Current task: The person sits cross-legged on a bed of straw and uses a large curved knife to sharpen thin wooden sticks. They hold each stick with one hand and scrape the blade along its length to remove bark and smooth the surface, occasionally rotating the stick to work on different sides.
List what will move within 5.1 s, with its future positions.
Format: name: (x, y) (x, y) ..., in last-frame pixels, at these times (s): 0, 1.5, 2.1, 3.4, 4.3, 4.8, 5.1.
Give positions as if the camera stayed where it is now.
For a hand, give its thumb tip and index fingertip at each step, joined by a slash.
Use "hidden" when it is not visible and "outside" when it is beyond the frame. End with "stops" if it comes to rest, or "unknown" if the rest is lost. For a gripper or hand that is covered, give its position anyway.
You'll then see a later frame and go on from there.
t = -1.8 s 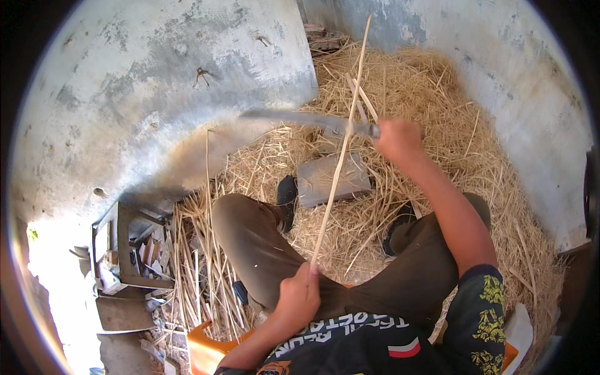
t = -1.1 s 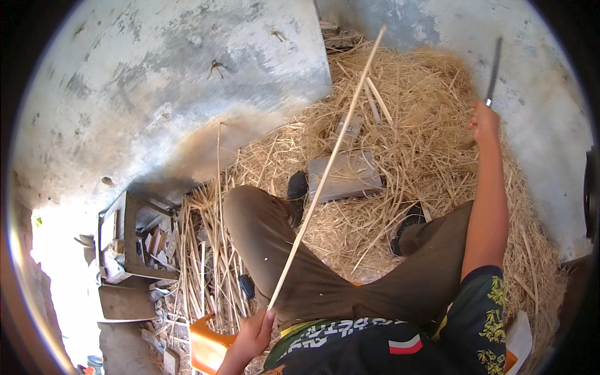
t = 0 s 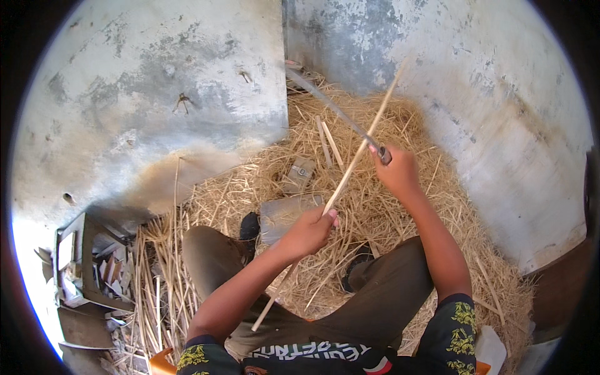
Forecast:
long thin wooden stick: (337, 192) (333, 206) (342, 207) (344, 202) (339, 180) (308, 177) (332, 194)
large curved knife: (347, 120) (351, 135) (372, 120) (405, 126) (466, 118) (289, 172) (364, 95)
left hand: (333, 211)/(335, 226) (324, 229)/(320, 244) (330, 232)/(325, 249) (325, 238)/(321, 253) (317, 217)/(312, 241) (294, 208)/(291, 232) (315, 223)/(308, 246)
right hand: (372, 155)/(385, 163) (389, 161)/(395, 163) (398, 156)/(403, 156) (410, 149)/(415, 150) (447, 152)/(446, 162) (349, 173)/(356, 172) (385, 144)/(392, 146)

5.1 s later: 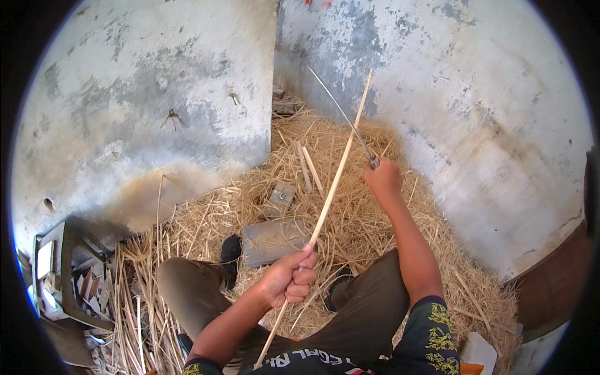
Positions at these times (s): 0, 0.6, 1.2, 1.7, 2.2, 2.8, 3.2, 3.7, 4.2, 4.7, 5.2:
long thin wooden stick: (322, 217) (298, 211) (341, 249) (350, 237) (351, 249) (335, 221) (334, 219) (335, 210) (330, 203) (314, 192) (299, 193)
large curved knife: (349, 124) (303, 150) (415, 139) (407, 135) (405, 129) (387, 128) (381, 126) (375, 132) (383, 132) (309, 166) (295, 174)
left hand: (306, 245)/(300, 267) (290, 239)/(289, 254) (328, 260)/(338, 284) (333, 261)/(345, 287) (338, 268)/(343, 289) (323, 257)/(322, 275) (318, 253)/(316, 260) (315, 249)/(314, 249) (309, 243)/(306, 256) (298, 233)/(299, 255) (291, 231)/(290, 250)
right hand: (367, 170)/(373, 172) (346, 181)/(352, 181) (400, 173)/(399, 178) (383, 166)/(383, 170) (385, 164)/(387, 176) (391, 158)/(398, 167) (391, 160)/(399, 160) (389, 159)/(404, 146) (390, 166)/(397, 178) (355, 183)/(364, 191) (337, 185)/(343, 181)

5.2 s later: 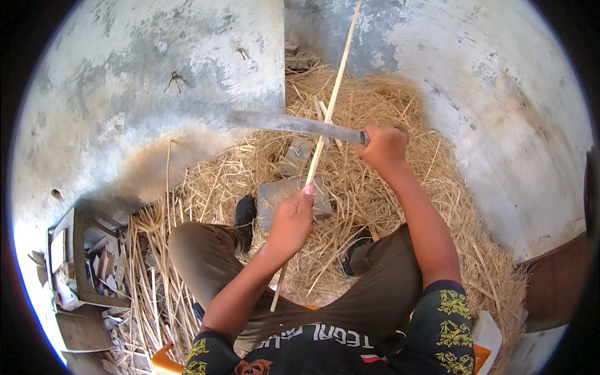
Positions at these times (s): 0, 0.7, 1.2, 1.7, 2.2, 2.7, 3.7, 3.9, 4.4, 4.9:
long thin wooden stick: (320, 148) (325, 152) (326, 155) (337, 172) (343, 172) (341, 155) (340, 174) (329, 166) (320, 170) (307, 183)
large curved knife: (314, 128) (319, 128) (309, 137) (347, 100) (362, 93) (363, 91) (342, 99) (341, 98) (329, 101) (324, 106)
left hand: (311, 191)/(310, 212) (314, 197)/(312, 219) (317, 200)/(317, 223) (326, 212)/(322, 231) (326, 216)/(318, 232) (316, 210)/(310, 220) (314, 242)/(310, 266) (299, 231)/(294, 258) (291, 248)/(286, 278) (273, 260)/(269, 288)
right hand: (360, 140)/(367, 136) (368, 147)/(376, 147) (356, 149)/(363, 147) (384, 131)/(391, 131) (396, 125)/(402, 128) (400, 123)/(405, 130) (383, 129)/(389, 131) (377, 124)/(382, 127) (370, 141)/(376, 141) (358, 148)/(366, 148)

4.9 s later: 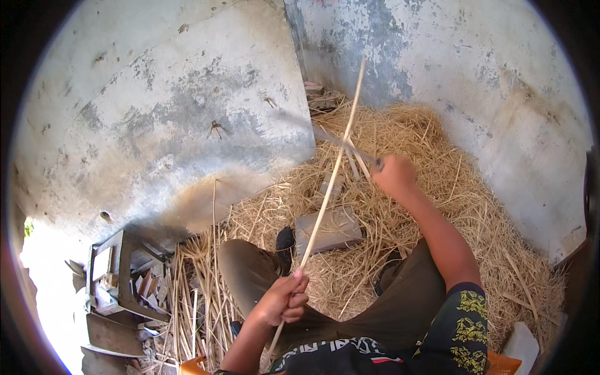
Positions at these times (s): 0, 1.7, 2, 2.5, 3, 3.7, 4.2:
large curved knife: (337, 142) (307, 203) (354, 144) (360, 132) (314, 181) (342, 144) (328, 166)
left hand: (297, 268)/(293, 292) (296, 268)/(288, 277) (297, 289)/(289, 296) (283, 307)/(275, 317) (284, 308)/(281, 318) (283, 310)/(278, 321) (275, 311)/(269, 320)
right hand: (371, 175)/(379, 174) (364, 193)/(367, 188) (384, 173)/(390, 174) (390, 164)/(395, 168) (364, 182)/(369, 179) (376, 169)/(386, 169) (367, 181)/(374, 179)

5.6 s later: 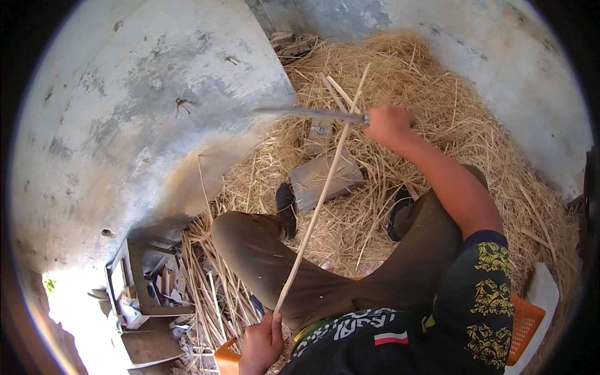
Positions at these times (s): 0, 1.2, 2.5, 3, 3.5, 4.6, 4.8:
long thin wooden stick: (323, 193) (306, 184) (367, 156) (367, 145) (365, 128) (374, 201) (382, 204)
large curved knife: (330, 114) (385, 76) (409, 99) (408, 83) (356, 101) (387, 105) (382, 131)
left hand: (278, 315)/(277, 326) (269, 344)/(283, 347) (302, 273)/(295, 263) (356, 160)/(357, 182) (360, 137)/(360, 157) (383, 169)/(377, 190) (386, 192)/(381, 212)
right hand: (373, 127)/(381, 125) (390, 110)/(396, 115) (380, 116)/(387, 123) (394, 112)/(408, 132) (405, 121)/(416, 127) (430, 119)/(437, 115) (428, 128)/(435, 124)

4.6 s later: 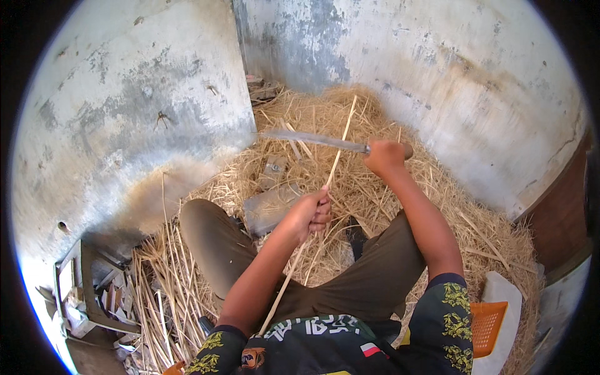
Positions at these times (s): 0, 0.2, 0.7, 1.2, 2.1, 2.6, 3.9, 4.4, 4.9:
long thin wooden stick: (319, 212) (325, 213) (323, 211) (310, 197) (316, 197) (319, 199) (311, 195) (172, 198) (175, 133)
large curved knife: (333, 142) (327, 164) (324, 190) (317, 170) (408, 114) (327, 143) (381, 107) (304, 144) (287, 165)
left hand: (326, 186)/(321, 202) (328, 204)/(325, 219) (320, 212)/(318, 225) (304, 202)/(303, 219) (313, 208)/(312, 225) (316, 216)/(315, 230) (305, 215)/(304, 230) (232, 193)/(223, 197) (239, 165)/(236, 168)
right hand: (368, 153)/(374, 150) (365, 160)/(372, 158) (354, 169)/(361, 163) (357, 151)/(364, 152) (404, 138)/(408, 144) (367, 145)/(373, 144) (382, 134)/(388, 142) (318, 174)/(324, 176) (287, 199)/(291, 202)

